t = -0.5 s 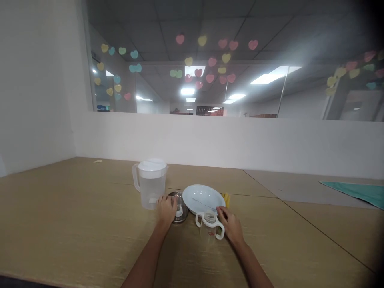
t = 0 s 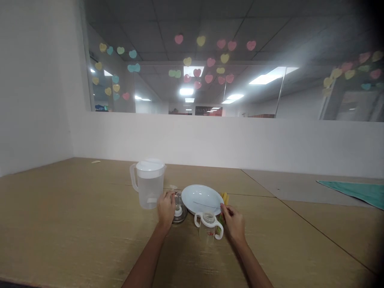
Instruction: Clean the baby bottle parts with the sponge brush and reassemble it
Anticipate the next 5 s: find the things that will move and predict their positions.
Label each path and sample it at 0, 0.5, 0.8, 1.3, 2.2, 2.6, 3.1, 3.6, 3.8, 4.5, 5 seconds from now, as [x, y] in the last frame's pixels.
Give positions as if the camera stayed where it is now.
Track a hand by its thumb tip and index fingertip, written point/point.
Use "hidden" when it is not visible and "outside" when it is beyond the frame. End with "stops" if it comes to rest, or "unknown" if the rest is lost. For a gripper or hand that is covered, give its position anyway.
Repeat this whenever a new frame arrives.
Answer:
thin wire straw brush: [209, 206] [214, 202] [219, 201] [214, 202] [214, 202] [213, 202] [211, 201] [217, 203] [217, 203] [215, 203] [213, 203]
clear silicone nipple with straw: [173, 190] [189, 201] [191, 204] [193, 205] [198, 201] [197, 204] stops
left hand: [172, 194]/[174, 193] [193, 200]/[194, 198] [195, 205]/[200, 205] [195, 205]/[199, 204] [199, 200]/[202, 199] [199, 204]/[202, 204] stops
right hand: [220, 203]/[219, 211] [231, 202]/[233, 204] [236, 201]/[238, 202] [235, 200]/[235, 200] [228, 202]/[225, 201] stops

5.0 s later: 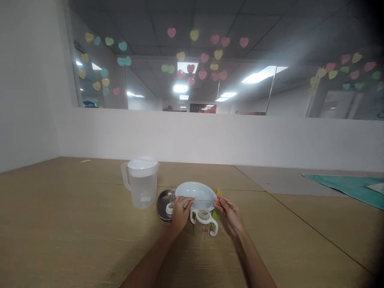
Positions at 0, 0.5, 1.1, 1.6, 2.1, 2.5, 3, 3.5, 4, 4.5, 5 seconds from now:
clear silicone nipple with straw: [191, 201] [193, 203] [195, 204] [195, 203] [195, 203] [195, 201] [192, 198] [193, 200] [198, 202] [202, 202] [201, 198]
left hand: [192, 200]/[195, 199] [195, 202]/[197, 201] [197, 203]/[198, 202] [194, 203]/[197, 200] [194, 203]/[198, 201] [192, 204]/[197, 199] [192, 199]/[195, 193] [197, 199]/[199, 201] [198, 202]/[201, 199] [202, 202]/[206, 197] [201, 198]/[204, 195]
right hand: [220, 198]/[218, 197] [217, 200]/[214, 197] [228, 195]/[222, 195] [227, 202]/[215, 206] [235, 209]/[216, 206] [229, 206]/[213, 204] [227, 202]/[216, 202] [223, 204]/[214, 202] [216, 207]/[209, 202] [211, 202]/[212, 198] unknown

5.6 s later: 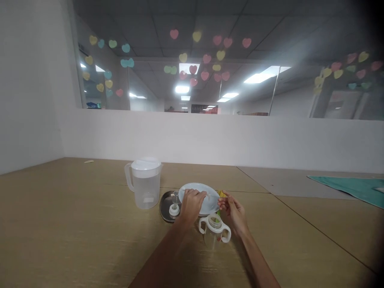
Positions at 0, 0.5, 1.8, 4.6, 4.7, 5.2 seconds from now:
clear baby bottle with white handles: [214, 233] [214, 233] [214, 233] [214, 233] [214, 233] [207, 227]
thin wire straw brush: [217, 199] hidden [219, 205] hidden hidden [196, 201]
clear silicone nipple with straw: [205, 196] [190, 184] [204, 183] [181, 196] [186, 199] [212, 209]
white screw ring: [174, 210] [174, 210] [174, 210] [180, 192] [196, 198] [211, 205]
left hand: [205, 196]/[207, 196] [190, 183]/[193, 185] [208, 183]/[209, 184] [179, 197]/[178, 197] [190, 208]/[191, 207] [209, 219]/[210, 221]
right hand: [228, 196]/[222, 193] [273, 202]/[257, 208] [226, 201]/[220, 208] [185, 196]/[186, 197] [193, 193]/[193, 185] [214, 187]/[209, 201]

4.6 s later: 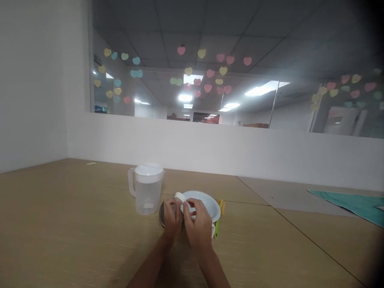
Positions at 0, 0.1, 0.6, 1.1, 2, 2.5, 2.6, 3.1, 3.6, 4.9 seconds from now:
clear baby bottle with white handles: [210, 233] [210, 233] [206, 234] [205, 235] [200, 236] [198, 235] stops
clear silicone nipple with straw: [182, 203] [187, 206] [211, 217] [225, 212] [213, 216] [207, 219] [206, 219] [204, 214] [205, 217] [205, 218]
white screw ring: [181, 198] [196, 206] [210, 214] [230, 213] [209, 220] [204, 222] [203, 222] [202, 220] [204, 223] [203, 223]
left hand: [179, 203]/[178, 204] [190, 215]/[191, 215] [208, 227]/[209, 229] [204, 231]/[209, 223] [204, 227]/[208, 226] [203, 229]/[197, 213] [204, 231]/[196, 212] [203, 235]/[199, 213] [204, 241]/[197, 211] [204, 239]/[196, 210]
right hand: [187, 202]/[187, 204] [194, 200]/[194, 193] [214, 196]/[208, 209] [226, 206]/[226, 204] [219, 218]/[221, 217] [211, 219]/[205, 215] [209, 219]/[204, 215] [204, 221]/[201, 212] [209, 223]/[209, 212] [210, 222]/[210, 210]

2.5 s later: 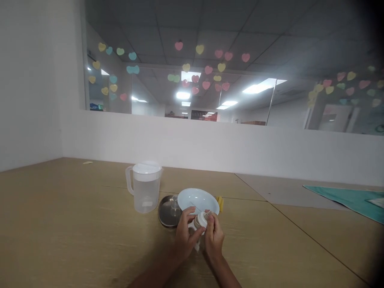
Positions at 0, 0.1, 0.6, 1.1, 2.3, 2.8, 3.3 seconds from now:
left hand: [203, 226]/[196, 210] [204, 228]/[195, 210] [203, 233]/[198, 210] [203, 238]/[197, 208] [203, 236]/[195, 207] [201, 233]/[197, 209] [204, 237]/[194, 205]
right hand: [210, 216]/[205, 213] [209, 217]/[203, 213] [203, 218]/[200, 209] [208, 220]/[208, 209] [209, 219]/[209, 207] [200, 220]/[202, 210] [201, 217]/[205, 211]

